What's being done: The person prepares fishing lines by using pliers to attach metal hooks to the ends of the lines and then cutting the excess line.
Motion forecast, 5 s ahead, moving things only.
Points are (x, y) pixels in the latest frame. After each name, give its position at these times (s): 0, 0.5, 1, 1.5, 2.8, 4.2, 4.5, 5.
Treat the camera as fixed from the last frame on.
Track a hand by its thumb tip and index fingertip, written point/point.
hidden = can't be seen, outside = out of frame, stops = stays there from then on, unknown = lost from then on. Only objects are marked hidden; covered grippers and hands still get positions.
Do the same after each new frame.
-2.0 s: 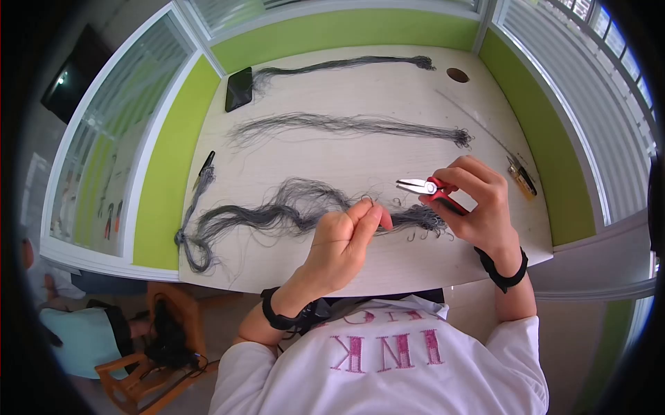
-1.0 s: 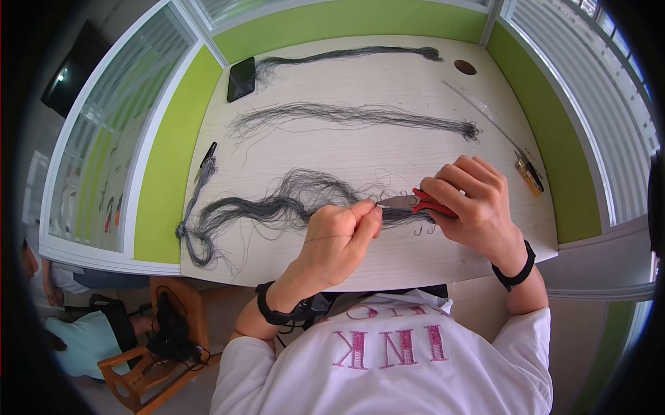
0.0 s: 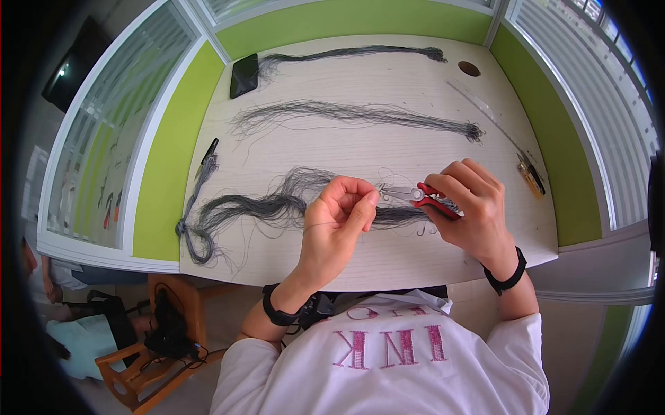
red-handled pliers: (424, 195) (425, 196) (444, 178) (436, 180) (406, 202) (477, 125) (487, 139) (466, 189)
fishing line with hook: (380, 189) (381, 188) (405, 161) (397, 163) (371, 174) hidden hidden hidden
left hand: (373, 196)/(375, 194) (376, 200)/(377, 196) (347, 289)/(370, 282) (262, 250)/(326, 283) (368, 190)/(363, 206) (277, 102)/(277, 109) (278, 105)/(275, 102) (363, 190)/(359, 181)
right hand: (427, 203)/(431, 189) (427, 206)/(432, 192) (440, 187)/(449, 175) (427, 193)/(438, 181) (402, 242)/(387, 227) (475, 138)/(475, 130) (481, 155)/(480, 145) (476, 204)/(473, 190)

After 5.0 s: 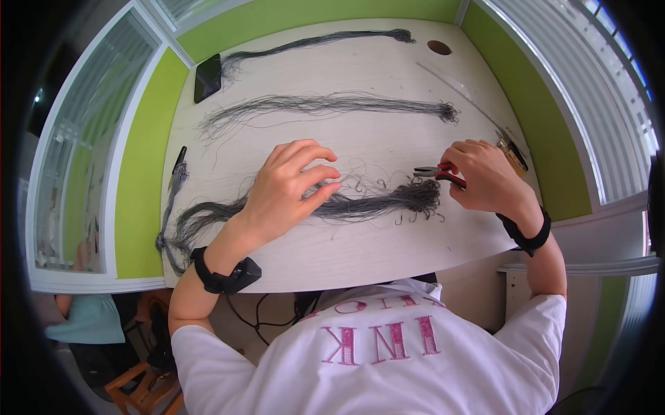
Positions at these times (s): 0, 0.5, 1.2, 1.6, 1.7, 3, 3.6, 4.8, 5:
red-handled pliers: (443, 173) (433, 178) (413, 166) hidden hidden (406, 176) (411, 178) (410, 172) (407, 173)
left hand: (331, 185)/(327, 176) (351, 181)/(352, 169) (360, 171)/(358, 153) (361, 177)/(360, 168) (360, 177)/(359, 169) (354, 170)/(350, 171) (361, 174)/(362, 174) (356, 172)/(357, 168) (353, 171)/(354, 168)
right hand: (455, 188)/(451, 173) (450, 179)/(446, 177) (428, 174)/(422, 158) unknown

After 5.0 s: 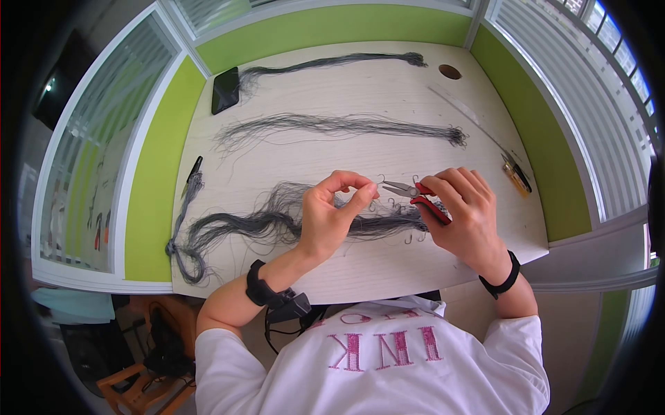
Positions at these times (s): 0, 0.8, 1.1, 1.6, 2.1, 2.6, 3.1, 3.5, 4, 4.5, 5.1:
red-handled pliers: (420, 194) (418, 196) (422, 197) (421, 197) (419, 200) (433, 188) (496, 129) (420, 172) (436, 170) (414, 173) (413, 177)
fishing line with hook: (380, 182) (377, 183) (378, 184) (381, 187) (380, 189) (393, 177) (463, 98) (393, 167) (398, 149) (379, 160) (378, 164)
left hand: (369, 191)/(370, 188) (372, 195)/(371, 193) (373, 197)/(371, 194) (373, 199)/(370, 196) (374, 201)/(370, 198) (384, 205)/(379, 177) (388, 169)/(399, 181) (122, 349)/outside (370, 181)/(369, 218) (371, 203)/(359, 252) (369, 207)/(359, 255)
right hand: (425, 204)/(425, 187) (421, 206)/(423, 190) (425, 208)/(428, 191) (426, 207)/(427, 191) (427, 209)/(426, 192) (438, 197)/(439, 181) (485, 141)/(498, 127) (419, 177)/(428, 163) (436, 177)/(443, 162) (417, 183)/(418, 169) (410, 184)/(414, 171)

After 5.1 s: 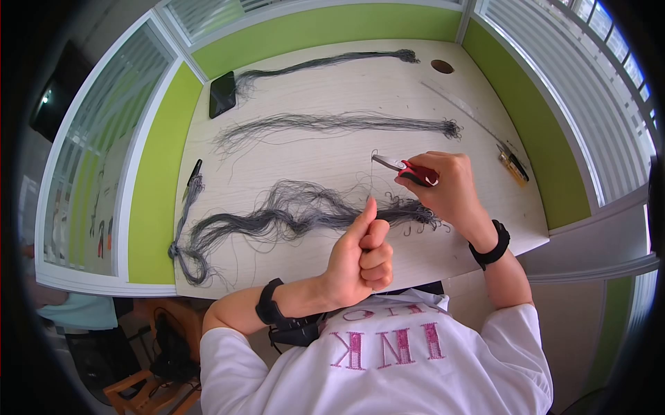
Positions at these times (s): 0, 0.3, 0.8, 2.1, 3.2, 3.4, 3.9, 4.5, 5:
red-handled pliers: (408, 169) (420, 165) (473, 132) (459, 145) (407, 149) (407, 162) (398, 188) (405, 176) (412, 164)
fishing line with hook: (373, 157) (387, 152) (450, 121) hidden hidden hidden hidden hidden hidden
fishing line with hook: hidden hidden hidden hidden (365, 176) (363, 173) (367, 189) (369, 174) (355, 148)
left hand: (365, 199)/(358, 246) (360, 191)/(365, 231) (259, 153)/(257, 187) (277, 135)/(273, 129) (359, 168)/(357, 170) (355, 171)/(356, 169) (357, 186)/(356, 185) (358, 172)/(360, 173) (348, 155)/(347, 154)
right hand: (405, 176)/(409, 163) (415, 177)/(420, 164) (471, 144)/(474, 135) (467, 155)/(448, 147) (415, 165)/(411, 148) (414, 174)/(411, 155) (407, 198)/(405, 183) (412, 186)/(411, 173) (416, 181)/(416, 160)

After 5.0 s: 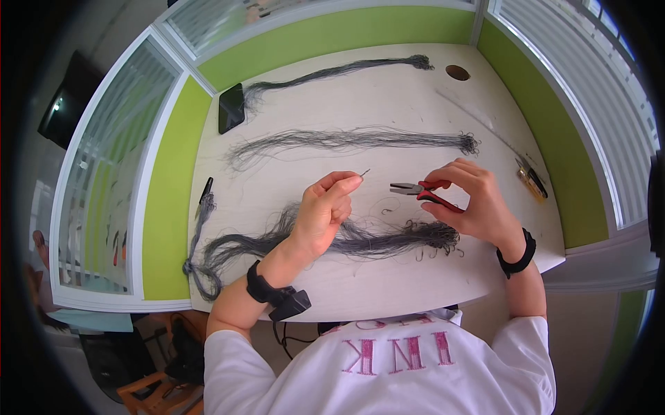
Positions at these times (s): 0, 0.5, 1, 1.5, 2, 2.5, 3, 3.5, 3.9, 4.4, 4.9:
red-handled pliers: (425, 191) (415, 192) (412, 195) (412, 195) (446, 172) (436, 171) (427, 177) (422, 177) (419, 179) (418, 179) (457, 150)
fishing line with hook: (365, 173) (375, 182) (374, 186) (375, 186) (407, 155) (399, 155) (392, 161) (388, 163) (386, 166) (383, 164) (429, 134)
left hand: (357, 181)/(357, 179) (365, 186)/(361, 194) (365, 190)/(357, 199) (368, 191)/(366, 194) (375, 240)/(372, 261) (336, 147)/(341, 135) (374, 202)/(352, 245) (374, 209)/(353, 250) (374, 210)/(353, 251) (374, 210)/(355, 250) (304, 186)/(352, 175)
right hand: (429, 209)/(430, 187) (421, 200)/(425, 184) (419, 204)/(422, 187) (419, 205)/(421, 186) (440, 184)/(450, 165) (430, 185)/(439, 169) (426, 183)/(434, 171) (421, 187)/(429, 173) (417, 189)/(425, 175) (414, 188)/(422, 175) (456, 160)/(465, 151)

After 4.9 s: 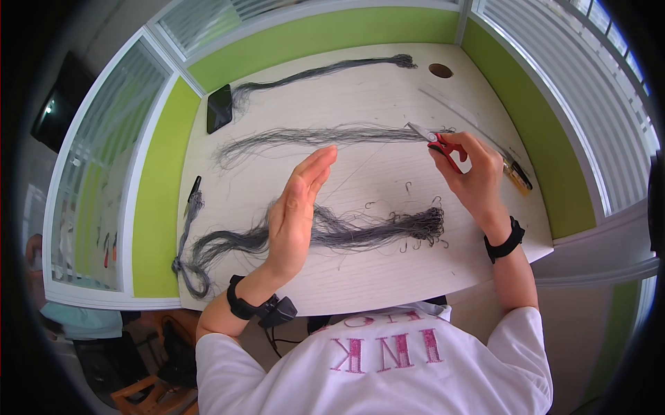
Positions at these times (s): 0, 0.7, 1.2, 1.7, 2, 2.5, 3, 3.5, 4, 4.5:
red-handled pliers: (436, 141) (469, 146) (472, 147) (434, 179) (399, 198) (395, 200) (389, 193) (391, 190) (385, 194) (391, 190)
fishing line with hook: (406, 126) (452, 137) (454, 136) hidden hidden hidden hidden hidden hidden hidden
fishing line with hook: (369, 204) (369, 204) (369, 204) (369, 204) (369, 204) (365, 202) (355, 190) (347, 188) (351, 195) (352, 189)
left hand: (286, 176)/(333, 166) (270, 131)/(265, 138) (278, 132)/(270, 134) (302, 156)/(296, 154) (344, 198)/(341, 195) (340, 196)/(340, 193) (350, 197)/(362, 189) (344, 199)/(345, 193) (346, 204)/(346, 201) (342, 200)/(346, 197)
right hand: (436, 152)/(444, 142) (469, 149)/(475, 145) (475, 155)/(481, 149) (439, 188)/(441, 177) (407, 206)/(409, 192) (404, 207)/(404, 194) (390, 209)/(392, 190) (393, 202)/(394, 182) (392, 204)/(391, 189) (393, 206)/(394, 183)

